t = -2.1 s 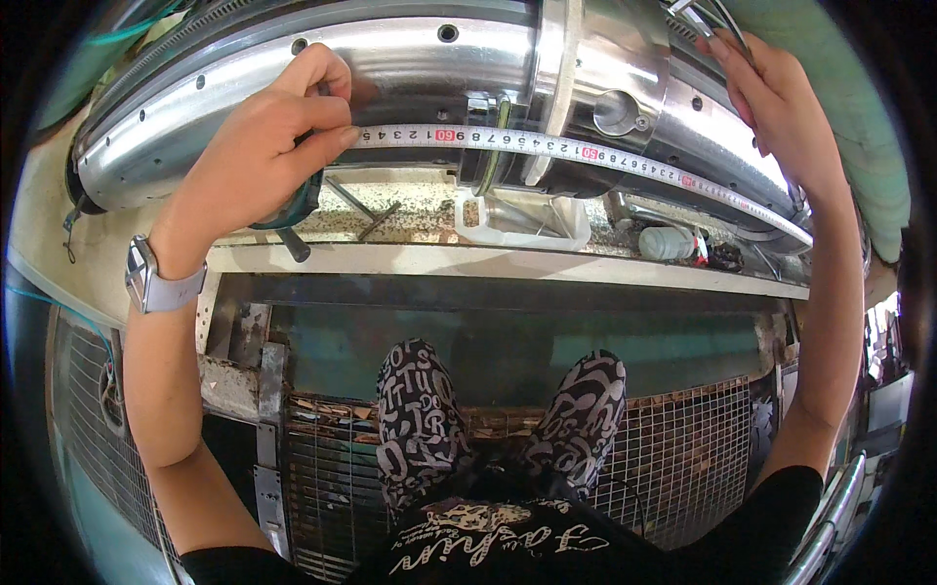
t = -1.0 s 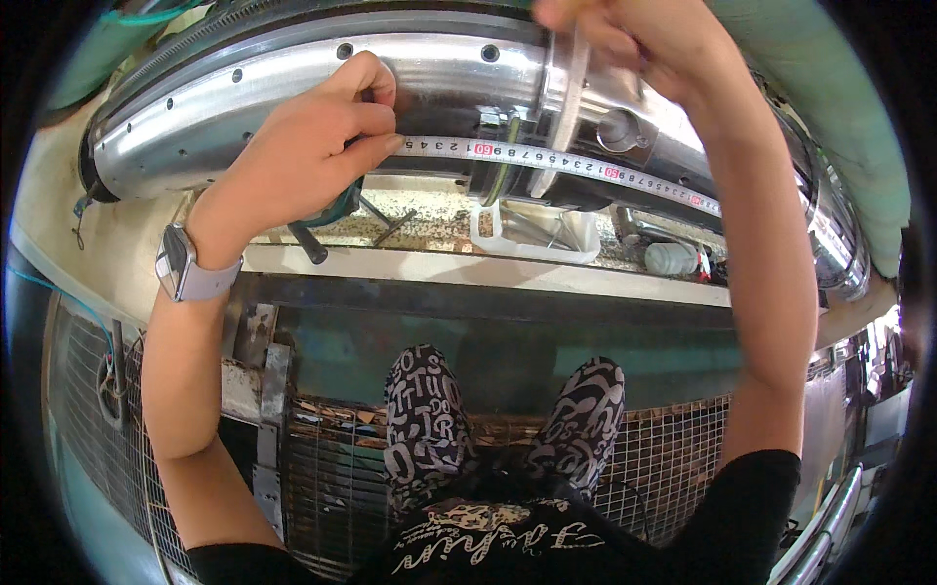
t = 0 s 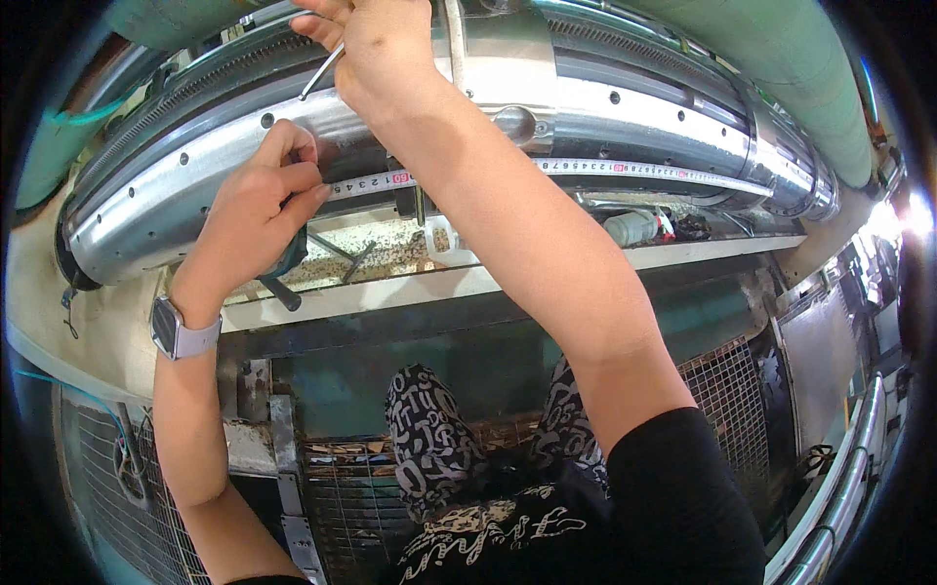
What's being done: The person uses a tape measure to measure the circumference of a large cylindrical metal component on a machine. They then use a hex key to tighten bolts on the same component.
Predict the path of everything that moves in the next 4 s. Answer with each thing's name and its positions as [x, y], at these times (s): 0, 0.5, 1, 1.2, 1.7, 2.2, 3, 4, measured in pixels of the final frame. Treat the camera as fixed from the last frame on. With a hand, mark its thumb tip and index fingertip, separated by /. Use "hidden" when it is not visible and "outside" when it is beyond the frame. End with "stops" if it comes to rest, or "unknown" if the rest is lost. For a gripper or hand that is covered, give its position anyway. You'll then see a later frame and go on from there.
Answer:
large hex key: [454, 37] outside [362, 109] [590, 52] outside outside [544, 18] [429, 63]
small hex key: [322, 72] [372, 37] outside [694, 64] [624, 33] [626, 18] [645, 122] hidden
right hand: outside outside outside/[371, 35] [645, 91]/[617, 120] [626, 29]/[611, 12] [629, 21]/[606, 0] [572, 45]/[593, 70] outside/[344, 11]

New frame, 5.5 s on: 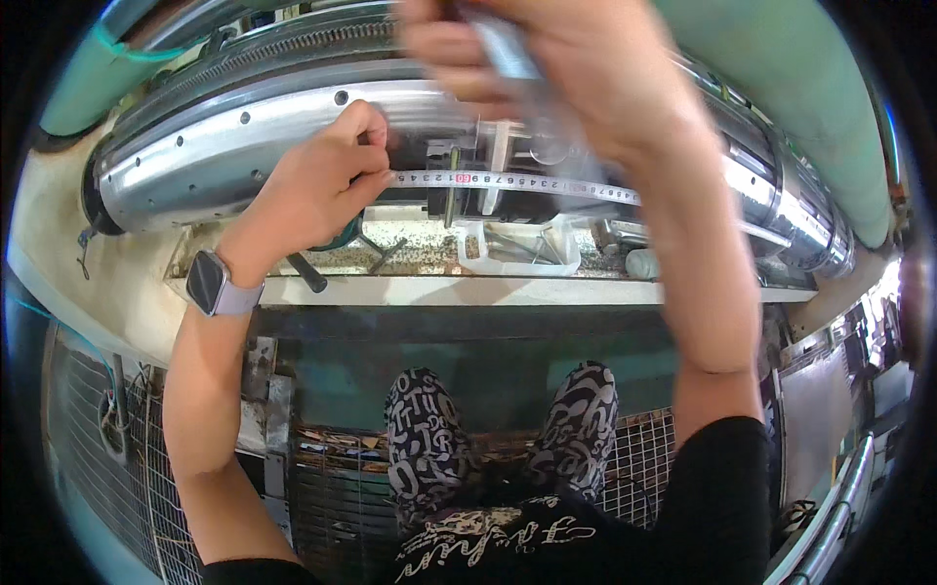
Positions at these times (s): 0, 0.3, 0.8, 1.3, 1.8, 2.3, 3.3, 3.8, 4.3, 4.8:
large hex key: [512, 66] [638, 44] [604, 28] [612, 23] [610, 30] [590, 47] [595, 146] [555, 132] [535, 131] [530, 132]
small hex key: hidden [719, 97] [658, 82] [664, 62] [653, 60] [672, 140] [608, 63] [603, 169] [598, 170] [596, 173]
steel ring collar: hidden [538, 112] [538, 112] [538, 112] [538, 116] [535, 120] [523, 128] [512, 131] [508, 129] [503, 133]
right hand: outside/[397, 38] [689, 98]/[690, 110] [671, 78]/[666, 60] [664, 60]/[665, 50] [647, 60]/[665, 67] [617, 73]/[629, 106] [566, 69]/[587, 113] [542, 64]/[560, 111] [534, 61]/[557, 110] [532, 61]/[558, 115]

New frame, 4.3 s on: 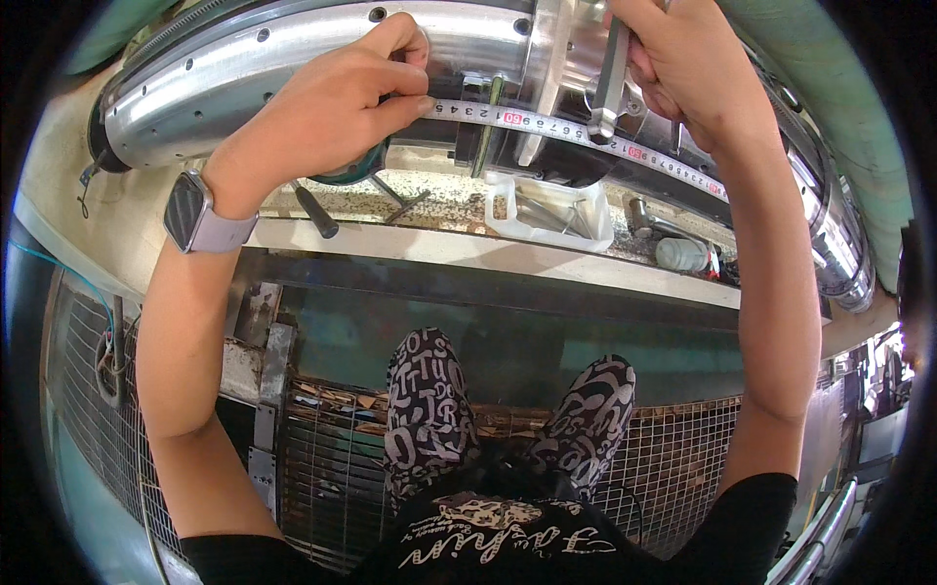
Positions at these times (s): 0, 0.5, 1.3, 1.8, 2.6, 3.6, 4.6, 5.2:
teal tape measure: [360, 167] [359, 166] [359, 163] [340, 167] [346, 169] [361, 168] [332, 161] [409, 319]
large hex key: [611, 76] [605, 75] [609, 69] [556, 77] [588, 77] [638, 104] [561, 229] hidden
small hex key: [678, 135] [677, 137] [677, 136] [651, 136] [680, 21] [763, 18] [546, 247] [560, 387]
left hand: [416, 108]/[392, 99] [429, 111]/[399, 101] [426, 108]/[398, 97] [397, 107]/[375, 100] [406, 110]/[391, 102] [416, 109]/[395, 103] [353, 105]/[337, 102] [461, 297]/[446, 278]
right hand: [617, 1]/[641, 57] outside/[642, 62] outside/[637, 53] outside/[618, 59] outside/[607, 34] outside/[622, 16] [564, 262]/[561, 252] [572, 404]/[570, 394]

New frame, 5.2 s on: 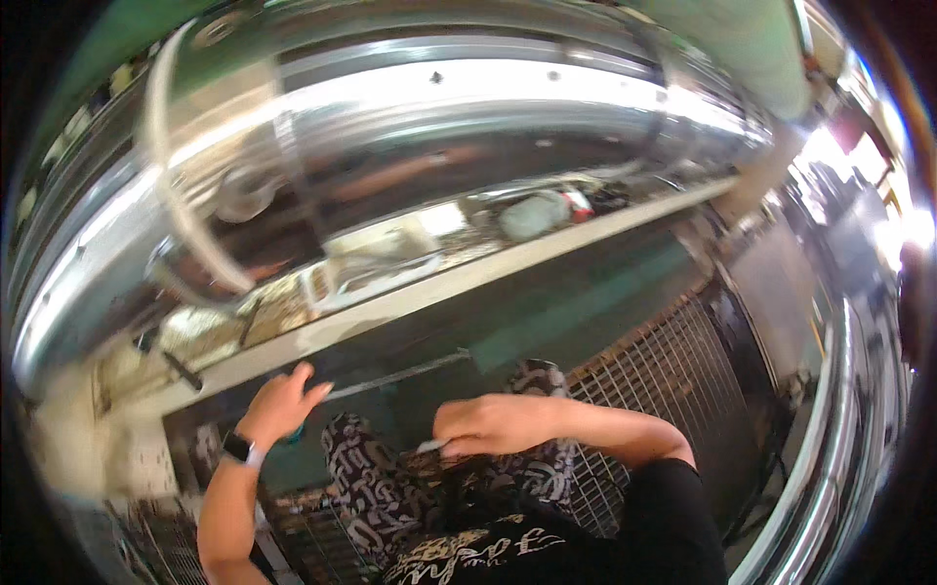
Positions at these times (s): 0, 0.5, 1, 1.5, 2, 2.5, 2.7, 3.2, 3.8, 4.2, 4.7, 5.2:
teal tape measure: [293, 433] hidden hidden hidden [284, 390] [291, 389] [292, 388] hidden hidden hidden [301, 385] [292, 384]
small hex key: [433, 445] [376, 235] [356, 268] [339, 298] [339, 298] [339, 298] [355, 258] [355, 288] [363, 248] [358, 259] [331, 275] [354, 261]
left hand: [322, 390]/[305, 377] [287, 347]/[265, 333] [291, 335]/[271, 336] [282, 337]/[266, 337] [280, 342]/[262, 338] [284, 342]/[265, 340] stops
right hand: [451, 456]/[449, 444] [389, 251]/[368, 256] [314, 250]/[344, 272] [336, 247]/[323, 259] [346, 267]/[341, 246] [344, 300]/[363, 291] [339, 283]/[347, 252] [386, 288]/[386, 275] [389, 254]/[398, 248] [377, 279]/[395, 279] [336, 290]/[317, 317] [365, 271]/[382, 302]

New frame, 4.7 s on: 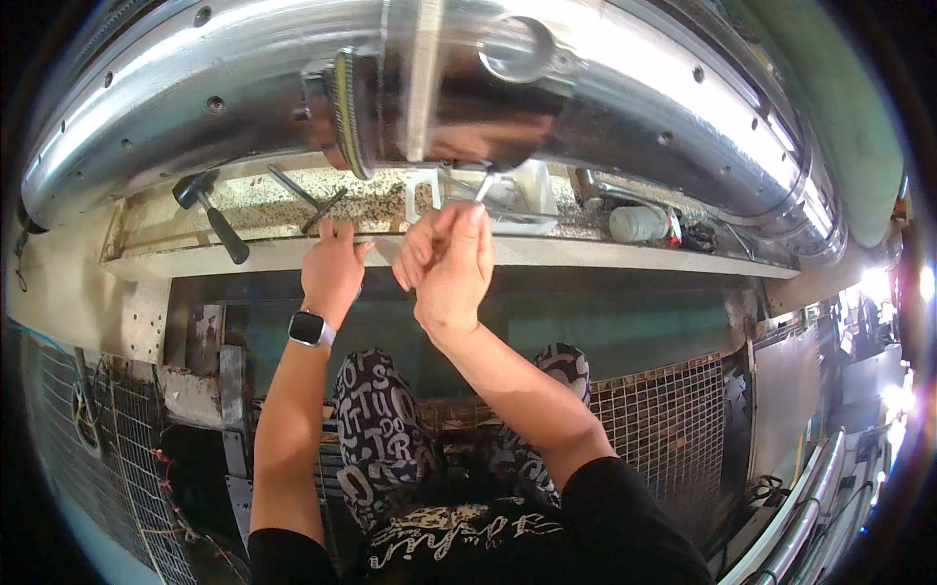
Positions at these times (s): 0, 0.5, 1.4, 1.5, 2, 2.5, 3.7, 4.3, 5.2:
teal tape measure: [356, 292] [346, 288] [349, 291] [351, 291] hidden hidden hidden hidden [432, 281]
small hex key: [483, 190] [506, 188] [498, 178] [502, 178] [497, 227] [486, 235] [538, 167] [492, 197] [441, 175]
left hand: [367, 244]/[347, 234] [364, 242]/[341, 233] [365, 241]/[342, 232] [365, 239]/[342, 232] [382, 247]/[361, 241] [381, 248]/[359, 243] [376, 233]/[353, 230] [487, 244]/[466, 179] [449, 179]/[458, 160]
right hand: [483, 207]/[445, 227] [517, 204]/[511, 241] [512, 194]/[514, 236] [515, 195]/[514, 235] [529, 206]/[463, 257] [522, 209]/[453, 235] [465, 165]/[475, 151] [470, 181]/[464, 165] [448, 197]/[440, 168]

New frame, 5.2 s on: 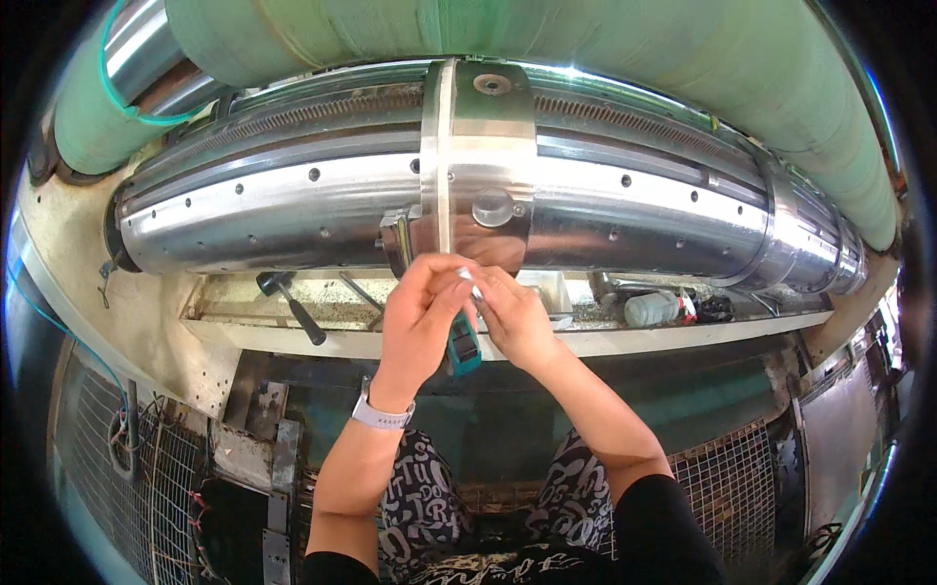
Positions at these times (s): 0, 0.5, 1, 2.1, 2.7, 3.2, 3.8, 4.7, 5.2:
teal tape measure: [463, 345] [441, 366] [422, 384] hidden hidden hidden hidden hidden hidden
small hex key: [470, 284] [504, 280] [498, 310] [516, 295] [504, 294] [500, 334] [468, 331] [502, 298] [500, 292]
left hand: [471, 285]/[477, 273] [502, 298]/[504, 274] [432, 341]/[428, 314] [392, 337]/[376, 337] [391, 335]/[376, 335] [391, 341]/[377, 338] [393, 343]/[379, 342] [392, 335]/[376, 329] [393, 333]/[378, 327]
right hand: [479, 299]/[471, 279] [488, 302]/[481, 284] [485, 321]/[473, 308] [528, 310]/[534, 313] [512, 310]/[518, 332] [527, 311]/[491, 335] [490, 306]/[449, 331] [505, 316]/[501, 336] [509, 305]/[509, 325]

